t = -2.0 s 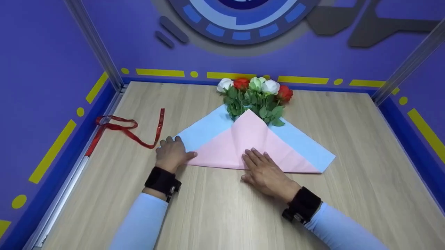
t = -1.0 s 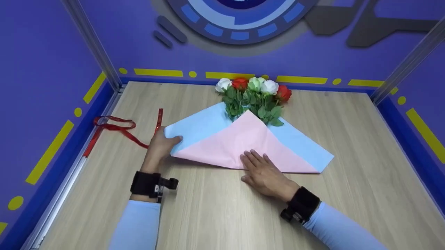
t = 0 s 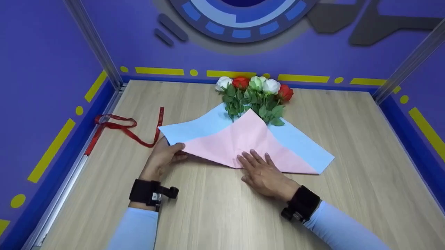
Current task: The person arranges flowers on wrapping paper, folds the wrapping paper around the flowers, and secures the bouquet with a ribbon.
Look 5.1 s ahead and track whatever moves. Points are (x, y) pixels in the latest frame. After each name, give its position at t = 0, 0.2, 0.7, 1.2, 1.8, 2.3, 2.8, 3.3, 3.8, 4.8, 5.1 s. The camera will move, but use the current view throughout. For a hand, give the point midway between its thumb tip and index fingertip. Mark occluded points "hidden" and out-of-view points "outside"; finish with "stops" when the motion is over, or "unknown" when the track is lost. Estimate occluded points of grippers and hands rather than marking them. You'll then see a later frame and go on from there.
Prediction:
pink and blue wrapping paper: (248, 140) (248, 140) (250, 139) (256, 139) (264, 137) (268, 137) stops
left hand: (188, 144) (199, 146) (218, 147) (233, 151) (245, 151) (252, 156) (256, 163) (257, 164) (258, 166) stops
right hand: (243, 169) (244, 169) (247, 167) (252, 168) (254, 169) unknown

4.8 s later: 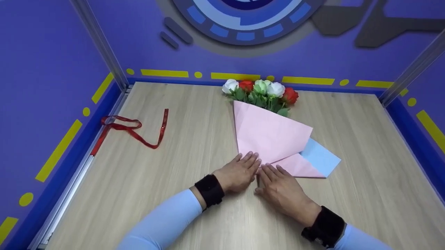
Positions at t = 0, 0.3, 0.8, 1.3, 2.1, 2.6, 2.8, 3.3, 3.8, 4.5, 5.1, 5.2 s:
left hand: (259, 171) (258, 171) (249, 181) (247, 178) (244, 169) (245, 166) (244, 163) (246, 159) (243, 150) (242, 145) (240, 138) (240, 138)
right hand: (261, 182) (259, 180) (261, 181) (259, 177) (248, 184) (249, 187) unknown

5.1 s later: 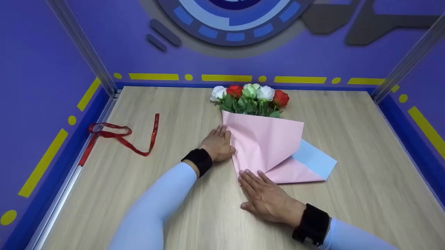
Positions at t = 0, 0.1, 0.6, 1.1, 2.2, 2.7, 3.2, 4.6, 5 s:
left hand: (233, 141) (233, 141) (230, 134) (225, 127) (232, 165) (233, 157) (233, 147) (233, 129) (230, 124)

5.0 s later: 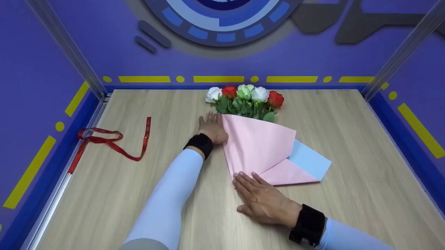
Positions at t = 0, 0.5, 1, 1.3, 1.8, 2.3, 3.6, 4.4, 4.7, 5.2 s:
left hand: (224, 126) (230, 150) (230, 148) (222, 135) (215, 126) (240, 168) (247, 194) (255, 185) stops

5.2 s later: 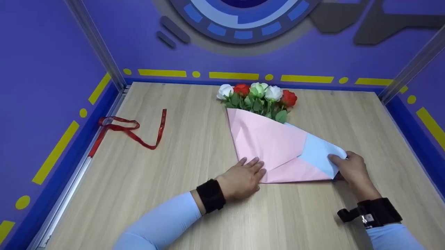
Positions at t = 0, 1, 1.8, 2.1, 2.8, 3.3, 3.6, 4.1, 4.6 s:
pink and blue wrapping paper: (271, 147) (270, 145) (271, 144) (268, 142) (249, 140) (248, 142) stops
left hand: (264, 180) (265, 178) (266, 179) (265, 180) (255, 183) (246, 188) (232, 179) (237, 159) (237, 159)
right hand: (335, 158) (288, 161) (288, 159) (281, 153) (245, 155) (241, 158) (239, 161) (247, 164) (268, 178)

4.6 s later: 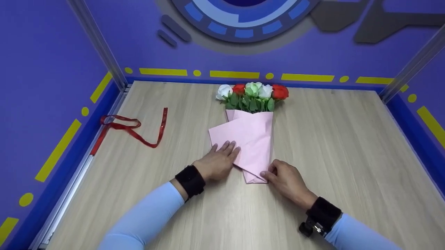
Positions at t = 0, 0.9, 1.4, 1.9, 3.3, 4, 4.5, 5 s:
left hand: (237, 157) (248, 181) (243, 178) (234, 170) (260, 186) stops
right hand: (268, 176) (257, 179) (254, 185) (255, 185) (260, 178) (265, 165) (262, 156) (260, 149)

